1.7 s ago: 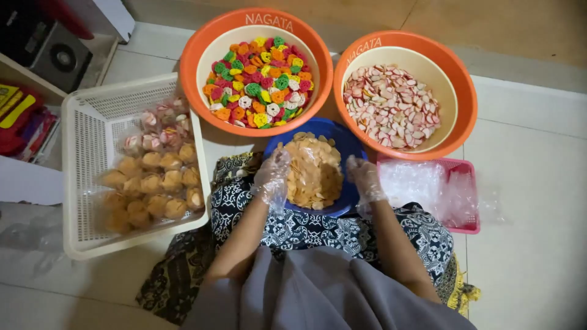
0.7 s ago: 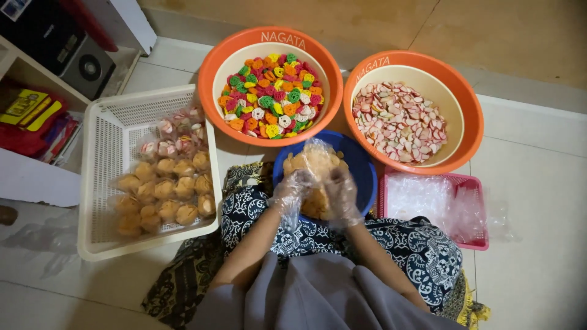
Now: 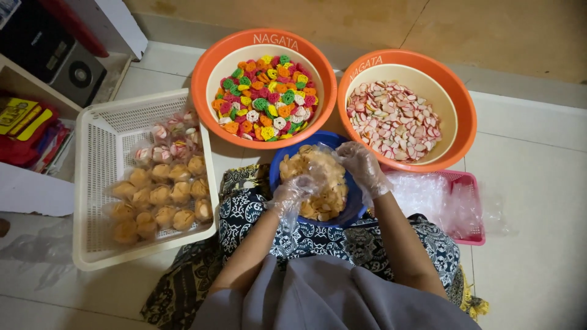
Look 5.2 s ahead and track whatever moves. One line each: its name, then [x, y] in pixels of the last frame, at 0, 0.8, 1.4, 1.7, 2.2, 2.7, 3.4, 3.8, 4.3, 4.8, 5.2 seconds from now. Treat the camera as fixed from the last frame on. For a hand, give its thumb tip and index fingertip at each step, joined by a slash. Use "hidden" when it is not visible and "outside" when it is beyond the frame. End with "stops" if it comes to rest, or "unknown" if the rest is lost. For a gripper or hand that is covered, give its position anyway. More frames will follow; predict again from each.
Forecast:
handful of pink-edged white crackers: hidden hidden hidden hidden hidden hidden hidden hidden [386, 138] [333, 153] hidden
left hand: [302, 176]/[312, 175] [304, 170]/[310, 173] [297, 173]/[298, 167] [297, 173]/[297, 169] [294, 170]/[301, 170] [298, 170]/[306, 170] [300, 167]/[306, 168] [298, 168]/[307, 168] [297, 169]/[306, 167] [294, 167]/[304, 167] [300, 168]/[311, 168]
right hand: [331, 157]/[333, 148] [334, 168]/[338, 168] [322, 181]/[331, 176] [317, 183]/[319, 179] [319, 176]/[318, 177] [341, 156]/[341, 150] [362, 149]/[363, 146] [389, 162]/[381, 155] [380, 143]/[384, 131] [323, 154]/[325, 147] [330, 148]/[321, 147]

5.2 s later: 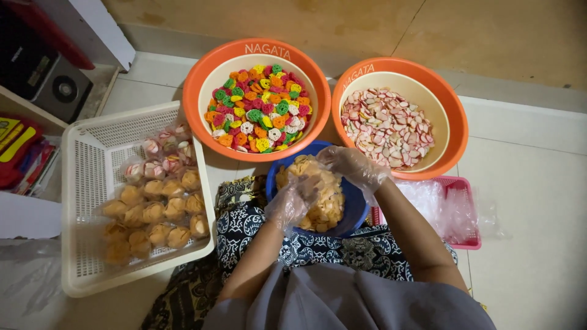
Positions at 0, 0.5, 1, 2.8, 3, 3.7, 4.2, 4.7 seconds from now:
handful of pink-edged white crackers: hidden hidden hidden [383, 138] [365, 139] [322, 164] hidden hidden
left hand: [296, 176]/[307, 175] [298, 176]/[306, 176] [302, 180]/[303, 180] [299, 197]/[307, 185] [296, 193]/[304, 185] [299, 177]/[305, 175] stops
right hand: [327, 157]/[318, 155] [314, 173]/[313, 165] [352, 135]/[353, 131] [389, 140]/[390, 136] [371, 140]/[372, 131] [315, 167]/[313, 160] [316, 171]/[323, 171] [314, 175]/[314, 177]

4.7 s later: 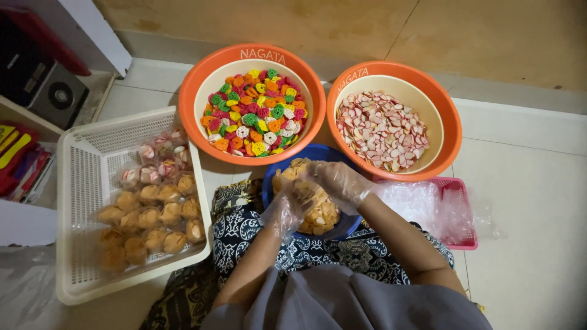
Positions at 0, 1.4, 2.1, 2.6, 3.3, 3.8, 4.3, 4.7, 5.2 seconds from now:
handful of pink-edged white crackers: hidden hidden hidden hidden hidden hidden [383, 144] [330, 159] hidden
left hand: [294, 180]/[302, 178] [287, 175]/[294, 180] [278, 177]/[293, 179] [288, 179]/[301, 178] [289, 188]/[297, 183] [297, 196]/[310, 181] [291, 177]/[295, 182] stops
right hand: [308, 179]/[308, 181] [381, 151]/[380, 149] [320, 171]/[319, 166] [310, 176]/[310, 166] [370, 167]/[374, 162] [363, 153]/[365, 146] [373, 149]/[382, 140] [328, 160]/[329, 150] [314, 167]/[312, 165]

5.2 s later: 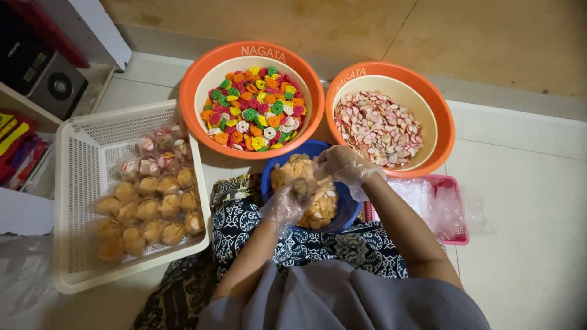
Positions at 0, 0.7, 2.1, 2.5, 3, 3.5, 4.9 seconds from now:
left hand: [295, 180]/[302, 177] [291, 181]/[297, 190] [290, 173]/[305, 177] [287, 175]/[298, 179] [293, 168]/[301, 173] [289, 172]/[292, 183] [296, 175]/[296, 191]
right hand: [316, 166]/[314, 164] [319, 153]/[318, 146] [311, 178]/[308, 178] [334, 157]/[334, 146] [363, 158]/[362, 162] [382, 163]/[383, 165] [307, 178]/[303, 171]

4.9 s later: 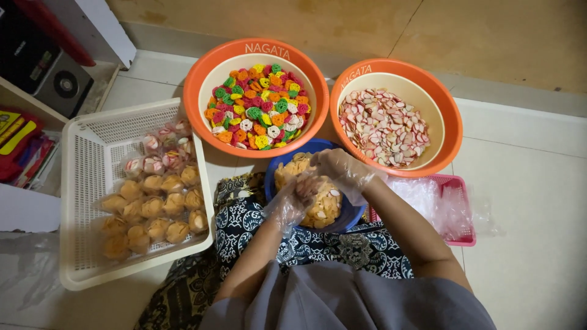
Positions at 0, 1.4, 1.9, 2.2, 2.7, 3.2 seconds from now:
right hand: [309, 176]/[306, 169] [355, 154]/[362, 154] [370, 163]/[371, 158] [373, 146]/[379, 142] [322, 174]/[318, 165] [360, 130]/[362, 124]

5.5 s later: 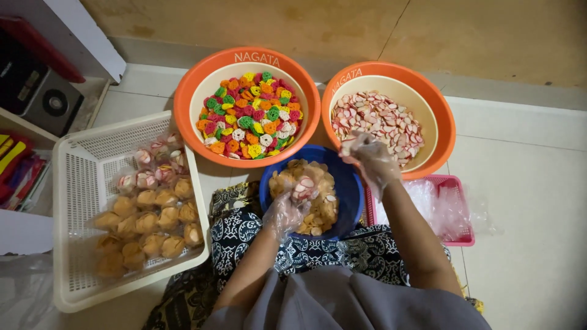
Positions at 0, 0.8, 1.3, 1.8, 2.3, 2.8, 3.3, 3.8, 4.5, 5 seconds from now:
handful of pink-edged white crackers: hidden hidden hidden hidden [379, 149] [327, 165] hidden hidden hidden hidden
left hand: [294, 183]/[295, 190] [294, 181]/[301, 185] [296, 179]/[301, 180] [292, 173]/[301, 176] [302, 186]/[304, 187] [295, 182]/[298, 190] [296, 182]/[301, 187] [295, 177]/[299, 182] [296, 182]/[298, 185] [295, 180]/[296, 189]
right hand: [347, 147]/[350, 130] [344, 144]/[349, 134] [380, 165]/[377, 164] [356, 155]/[359, 153] [386, 155]/[381, 144] [326, 169]/[314, 164] [325, 152]/[324, 145] [358, 159]/[362, 160] [353, 159]/[354, 152] [369, 157]/[382, 146]

